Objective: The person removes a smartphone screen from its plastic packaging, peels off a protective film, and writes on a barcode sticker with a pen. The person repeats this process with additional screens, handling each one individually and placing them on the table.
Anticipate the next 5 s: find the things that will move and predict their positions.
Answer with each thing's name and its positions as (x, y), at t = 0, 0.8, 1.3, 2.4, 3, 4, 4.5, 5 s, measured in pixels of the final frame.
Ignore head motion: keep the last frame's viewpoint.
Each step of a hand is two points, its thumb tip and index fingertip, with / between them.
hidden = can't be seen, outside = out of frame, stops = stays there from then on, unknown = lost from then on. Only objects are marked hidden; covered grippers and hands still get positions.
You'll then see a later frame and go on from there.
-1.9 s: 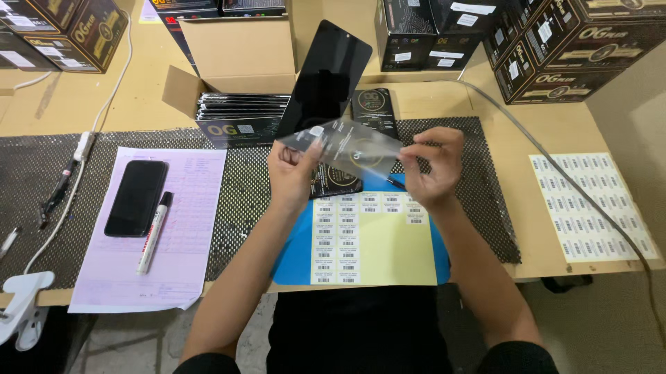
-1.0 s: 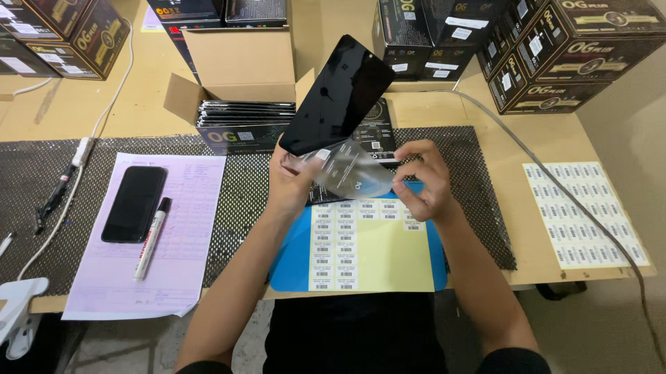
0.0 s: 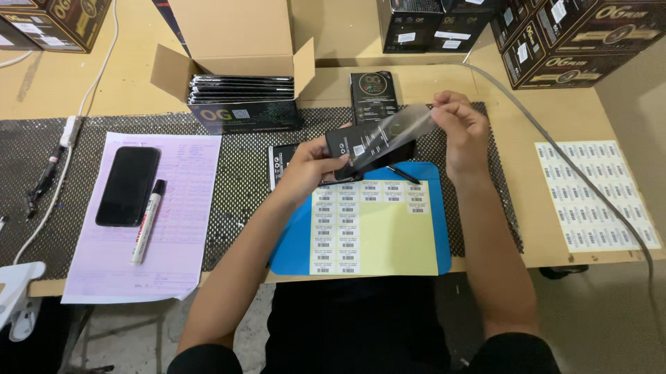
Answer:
smartphone screen with orange flex cable: (371, 145) (376, 154) (366, 135) (363, 91) (371, 109) (368, 111) (370, 117) (374, 123)
clear printed protective film: (387, 137) (379, 137) (379, 130) (377, 155) (384, 121) (368, 111) (370, 117) (374, 123)
left hand: (351, 160)/(354, 130) (335, 136)/(347, 153) (338, 132)/(351, 134) (334, 151)/(322, 117) (349, 153)/(344, 124) (340, 147)/(341, 134) (346, 148)/(347, 134) (337, 143)/(340, 133)
right hand: (434, 109)/(434, 120) (436, 108)/(435, 120) (436, 112)/(436, 116) (442, 145)/(442, 142) (451, 108)/(450, 119) (381, 142)/(368, 128) (421, 109)/(415, 91) (434, 115)/(431, 92)

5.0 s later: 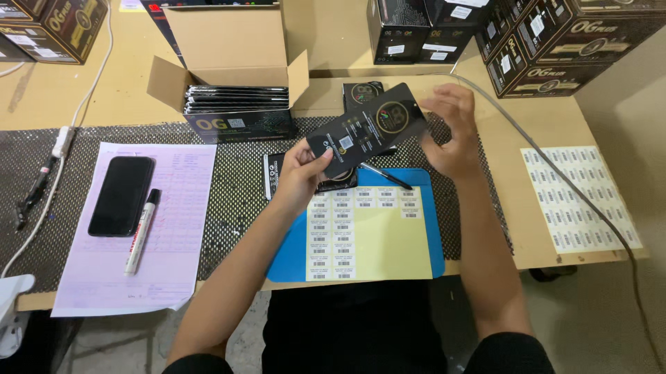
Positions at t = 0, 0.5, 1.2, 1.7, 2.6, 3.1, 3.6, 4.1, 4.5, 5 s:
smartphone screen with orange flex cable: (366, 130) (399, 165) (372, 111) (379, 108) (378, 105) (432, 80) (413, 86) (403, 93) (349, 145) (324, 139)
left hand: (331, 149)/(333, 140) (360, 170)/(375, 172) (368, 185)/(366, 166) (360, 177)/(377, 181) (367, 179)/(370, 170) (378, 200)/(375, 168) (388, 212)/(388, 201) (357, 201)/(355, 166) (340, 152)/(347, 142) (316, 149)/(323, 140)
right hand: (424, 121)/(420, 100) (401, 136)/(417, 141) (374, 159)/(369, 147) (384, 154)/(377, 146) (379, 153)/(374, 149) (424, 118)/(420, 119) (410, 123)/(408, 124) (401, 129)/(399, 129) (361, 199)/(353, 175) (404, 149)/(386, 144)

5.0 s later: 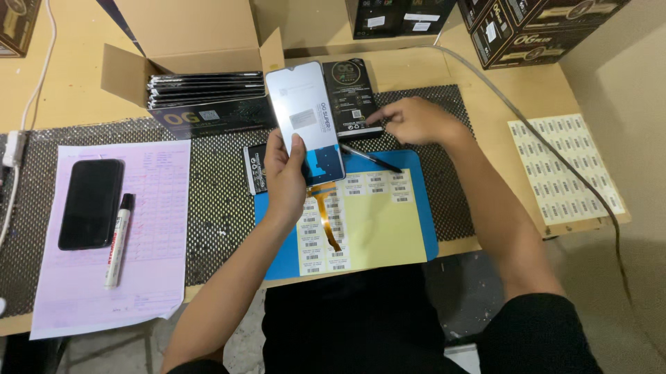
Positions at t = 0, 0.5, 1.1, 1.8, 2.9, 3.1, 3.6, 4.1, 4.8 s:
smartphone screen with orange flex cable: (306, 125) (312, 125) (340, 137) (339, 137) (343, 136) (339, 134) (333, 148) (323, 140) (326, 144)
black ballpoint pen: (373, 159) (373, 159) (373, 159) (373, 159) hidden hidden hidden (378, 156) (405, 168)
white barcode sticker: (401, 197) (401, 197) (401, 197) (408, 195) (347, 148) (342, 146) (336, 157) (328, 145) (337, 152)
left hand: (298, 136)/(305, 126) (311, 136)/(310, 128) (342, 152)/(335, 141) (342, 152)/(334, 140) (352, 169)/(339, 142) (348, 166)/(334, 142) (321, 145)/(323, 129) (323, 142)/(319, 130) (327, 155)/(321, 139)
right hand: (392, 129)/(372, 124) (400, 163)/(390, 154) (404, 201)/(400, 192) (411, 198)/(400, 192) (351, 145)/(350, 119) (346, 144)/(364, 112) (343, 161)/(345, 144) (388, 164)/(384, 157) (350, 156)/(368, 155)

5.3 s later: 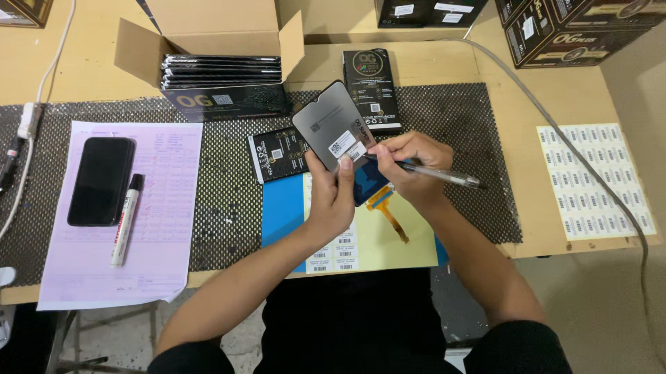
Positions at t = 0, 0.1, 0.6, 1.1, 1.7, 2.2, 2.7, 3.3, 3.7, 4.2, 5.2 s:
smartphone screen with orange flex cable: (341, 142) (341, 143) (339, 141) (339, 141) (339, 140) (339, 139) (331, 135) (346, 131) (393, 89) (387, 100) (416, 78)
black ballpoint pen: (429, 171) (427, 173) (422, 170) (422, 170) (420, 174) (422, 175) (383, 165) hidden hidden hidden hidden
white barcode sticker: (354, 153) (355, 154) (353, 152) (353, 152) (352, 151) (353, 151) (338, 143) (353, 143) (388, 103) (386, 110) (411, 92)
left hand: (346, 159)/(342, 142) (349, 158)/(344, 142) (347, 159)/(343, 142) (346, 159)/(342, 143) (344, 162)/(340, 146) (343, 161)/(341, 145) (326, 143)/(314, 117) (342, 144)/(339, 128) (381, 173)/(386, 175) (367, 171)/(380, 197) (378, 175)/(383, 172)
right hand: (375, 144)/(392, 162) (376, 144)/(392, 163) (375, 140)/(388, 161) (377, 140)/(391, 163) (377, 140)/(391, 164) (378, 140)/(392, 167) (375, 175)/(384, 159) (371, 167)/(361, 157) (404, 135)/(394, 121) (404, 137)/(391, 123) (423, 120)/(414, 107)

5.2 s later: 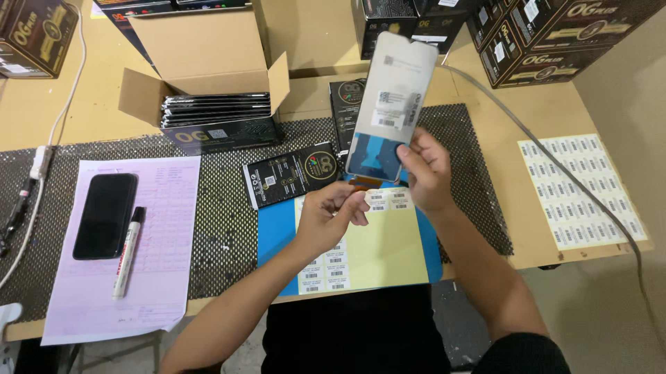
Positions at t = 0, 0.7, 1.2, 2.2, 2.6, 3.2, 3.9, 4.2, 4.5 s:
smartphone screen with orange flex cable: (391, 107) (426, 85) (353, 140) (390, 165) (394, 155) (349, 134) (391, 149) (406, 143) (419, 131)
white barcode sticker: (388, 119) (422, 89) (354, 141) (392, 169) (391, 161) (390, 157) (389, 153) (405, 147) (414, 137)
left hand: (364, 197)/(368, 194) (381, 220)/(382, 212) (355, 190)/(370, 187) (386, 205)/(387, 214) (380, 198)/(390, 194) (307, 151)/(309, 134) (362, 187)/(376, 178) (356, 203)/(343, 137) (329, 192)/(305, 133)
right hand: (402, 144)/(393, 132) (430, 115)/(420, 106) (373, 160)/(361, 155) (382, 134)/(398, 105) (397, 122)/(420, 108) (402, 125)/(397, 114) (427, 118)/(414, 89) (436, 111)/(431, 92) (457, 105)/(459, 92)

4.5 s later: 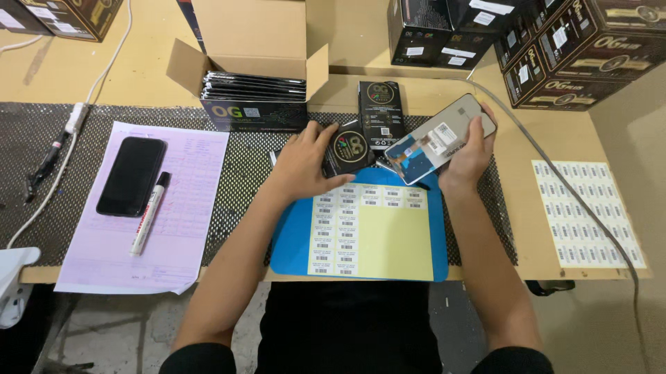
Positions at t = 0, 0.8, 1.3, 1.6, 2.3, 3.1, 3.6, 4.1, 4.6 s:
smartphone screen with orange flex cable: (440, 139) (397, 122) hidden hidden hidden hidden hidden hidden hidden
black OG packaging pouch: (331, 154) (349, 149) (358, 154) (327, 125) (258, 89) hidden hidden hidden hidden
black OG packaging pouch: (382, 114) (382, 114) (382, 114) (382, 114) (382, 114) (409, 102) (383, 143) (380, 160) (379, 150)
left hand: (349, 185)/(334, 126) (368, 171)/(351, 119) (353, 153)/(346, 113) (306, 126)/(305, 113) (285, 97)/(278, 88) (353, 151)/(350, 127) (375, 177)/(333, 111) (353, 183)/(365, 134) (363, 176)/(360, 121)
right hand: (480, 119)/(483, 107) (417, 131)/(418, 109) (387, 154)/(387, 136) (399, 146)/(397, 123) (394, 148)/(381, 141) (415, 138)/(420, 119) (351, 203)/(354, 166) (395, 156)/(393, 161) (429, 129)/(426, 131)

